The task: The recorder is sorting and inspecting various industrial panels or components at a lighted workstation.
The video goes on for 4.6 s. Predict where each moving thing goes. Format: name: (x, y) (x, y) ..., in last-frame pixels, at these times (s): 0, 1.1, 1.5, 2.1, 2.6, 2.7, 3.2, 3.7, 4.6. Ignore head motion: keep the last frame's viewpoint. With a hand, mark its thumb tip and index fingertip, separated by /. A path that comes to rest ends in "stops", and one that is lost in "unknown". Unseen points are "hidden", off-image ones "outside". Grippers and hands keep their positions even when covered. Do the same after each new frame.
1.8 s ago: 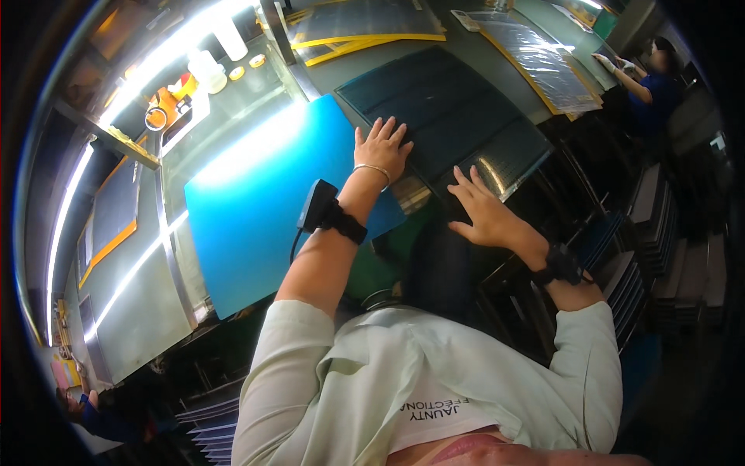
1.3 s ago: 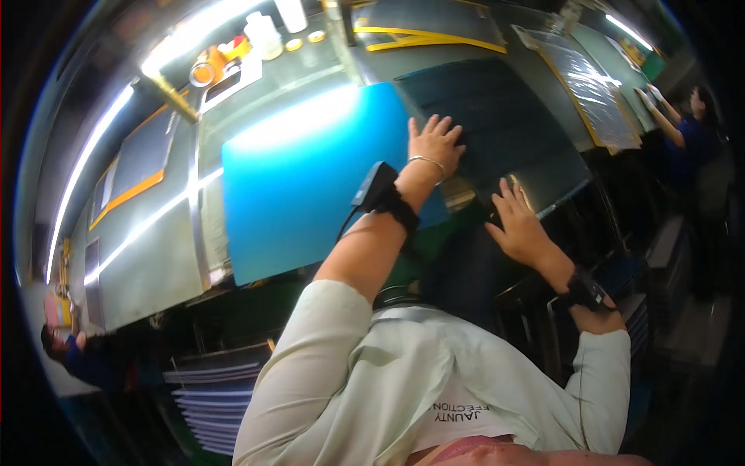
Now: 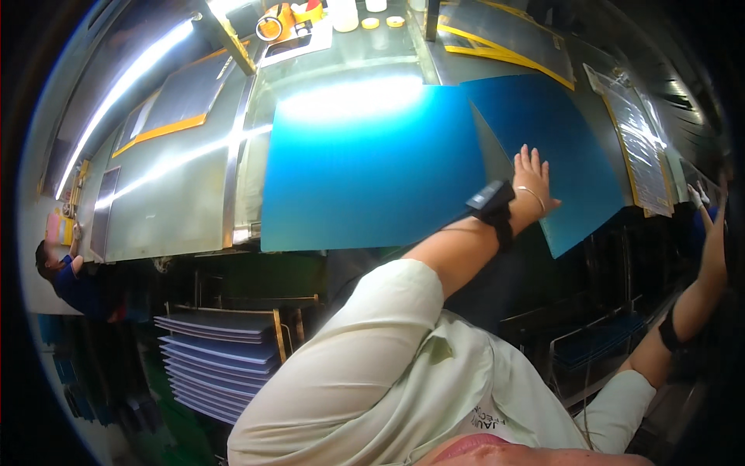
dark grid-patterned film sleeve: (687, 146) (373, 194) (380, 172) (383, 167) (379, 163) (374, 169) (368, 176) stops
left hand: (562, 197)/(549, 162) (249, 225)/(250, 207) (262, 239)/(263, 238) (267, 233)/(264, 224) (276, 239)/(268, 226) (272, 243)/(260, 232) (264, 261)/(248, 243) (287, 132)/(274, 118) (281, 139)/(260, 129)
right hand: (706, 190)/(704, 162) (485, 253)/(479, 263) (492, 232)/(494, 236) (498, 231)/(504, 238) (500, 227)/(505, 229) (495, 225)/(501, 207) (453, 108)/(448, 93) (449, 109)/(446, 91) (487, 270)/(491, 253)

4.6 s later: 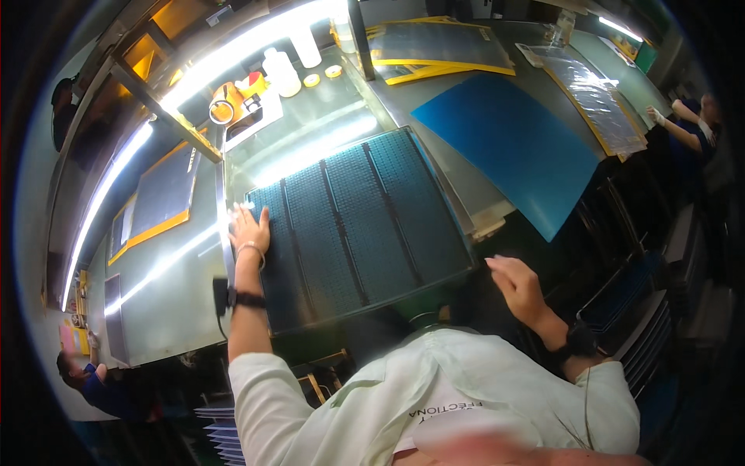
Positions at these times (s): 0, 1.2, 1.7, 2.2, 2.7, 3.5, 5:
blue panel: (355, 227) outside hidden hidden hidden hidden hidden
dark grid-patterned film sleeve: (355, 227) outside hidden hidden hidden hidden hidden
blue panel: (518, 142) (518, 142) (518, 142) (523, 189) (696, 296) (663, 342) (665, 333)
left hand: (268, 211)/(246, 207) (373, 271)/(345, 245) (379, 264)/(353, 236) (371, 259)/(349, 232) (363, 249)/(342, 222) (363, 243)/(344, 216) unknown
right hand: (493, 275)/(492, 259) outside (548, 86)/(555, 75) (577, 212)/(582, 215) (695, 304)/(691, 297) (669, 335)/(669, 334) (670, 308)/(669, 309)

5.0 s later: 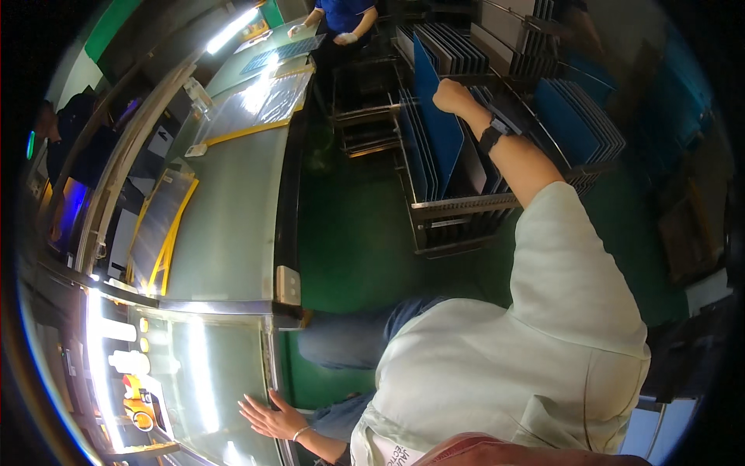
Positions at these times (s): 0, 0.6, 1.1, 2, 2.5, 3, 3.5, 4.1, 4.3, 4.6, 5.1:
blue panel: (439, 116) (435, 113) (439, 111) (429, 144) (427, 131) (448, 107) (450, 107) (440, 117) (437, 135) (396, 120) hidden
right hand: (441, 94)/(445, 95) (440, 93)/(443, 92) (439, 88)/(443, 90) (433, 138)/(437, 139) (432, 122)/(434, 125) (455, 84)/(455, 87) (456, 83)/(458, 89) (445, 88)/(447, 94) (442, 94)/(451, 98) (360, 28)/(353, 26) (143, 433)/(142, 427)

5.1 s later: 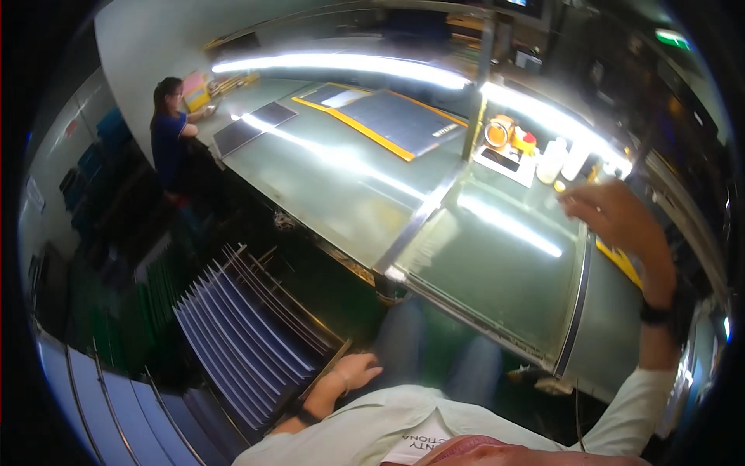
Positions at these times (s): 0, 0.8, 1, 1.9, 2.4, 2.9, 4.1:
clear patterned film sleeve with amber edges: hidden (396, 45) (394, 70) (333, 240) (356, 174) (360, 218) (352, 226)
white copper-edged panel: hidden (396, 45) (394, 70) (333, 240) (356, 174) (360, 218) (352, 226)
left hand: (383, 371)/(377, 366) (336, 400)/(333, 399) (336, 387)/(336, 387) (242, 347)/(240, 346) (239, 343)/(238, 343) (257, 345)/(253, 345) (266, 307)/(263, 314)
right hand: (580, 205)/(576, 200) (438, 62)/(436, 60) (471, 102)/(464, 98) (450, 210)/(447, 206) (494, 154)/(491, 152) (468, 198)/(465, 196) (430, 243)/(431, 226)

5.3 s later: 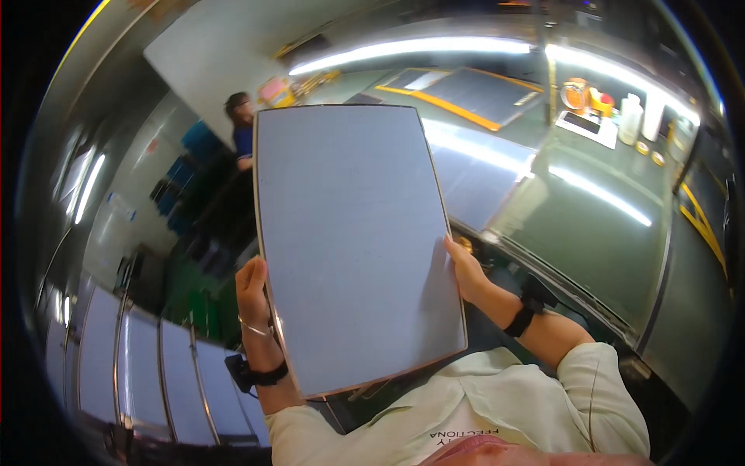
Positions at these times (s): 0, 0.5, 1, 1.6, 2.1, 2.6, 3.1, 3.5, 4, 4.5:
clear patterned film sleeve with amber edges: (471, 169) (471, 169) (471, 169) (471, 169) (471, 169) (471, 169) (454, 183) (447, 180) (444, 126) (432, 146)
white copper-edged panel: (471, 169) (471, 169) (471, 169) (471, 169) (471, 169) (471, 169) (451, 183) (443, 180) (440, 174) (446, 177)
white copper-edged panel: (355, 247) (466, 217) (510, 232) (584, 258) (593, 272) (548, 240) stops
left hand: (258, 259)/(267, 278) (356, 195)/(365, 206) (411, 170)/(433, 180) (537, 157)/(543, 142) (479, 173)/(469, 188) (446, 212)/(442, 225) (402, 233)/(430, 217) (425, 214)/(430, 213) (435, 213)/(437, 214) (432, 203)/(411, 194)
right hand: (449, 238)/(433, 246) (557, 199)/(537, 203) (596, 217)/(582, 209) (554, 337)/(542, 354) (582, 323)/(562, 332) (472, 246)/(479, 217) (460, 256)/(464, 244) (464, 231)/(459, 223) (457, 80)/(453, 76) (468, 133)/(467, 134)

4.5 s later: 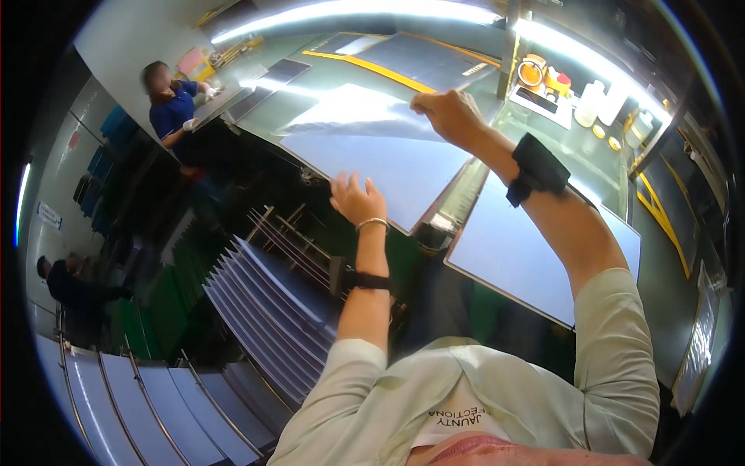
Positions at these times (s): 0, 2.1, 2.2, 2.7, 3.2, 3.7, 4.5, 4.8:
clear patterned film sleeve with amber edges: (361, 116) (582, 272) (559, 268) (555, 258) (556, 253) (555, 255) (545, 253) (545, 253)
left hand: (367, 182)/(342, 172) (430, 254)/(429, 241) (433, 254)/(431, 241) (446, 263)/(445, 253) (445, 260)/(441, 242) (440, 251)/(446, 219) (501, 168)/(482, 144) (496, 192)/(471, 163)
right hand: (420, 103)/(417, 104) (615, 350)/(615, 355) unknown

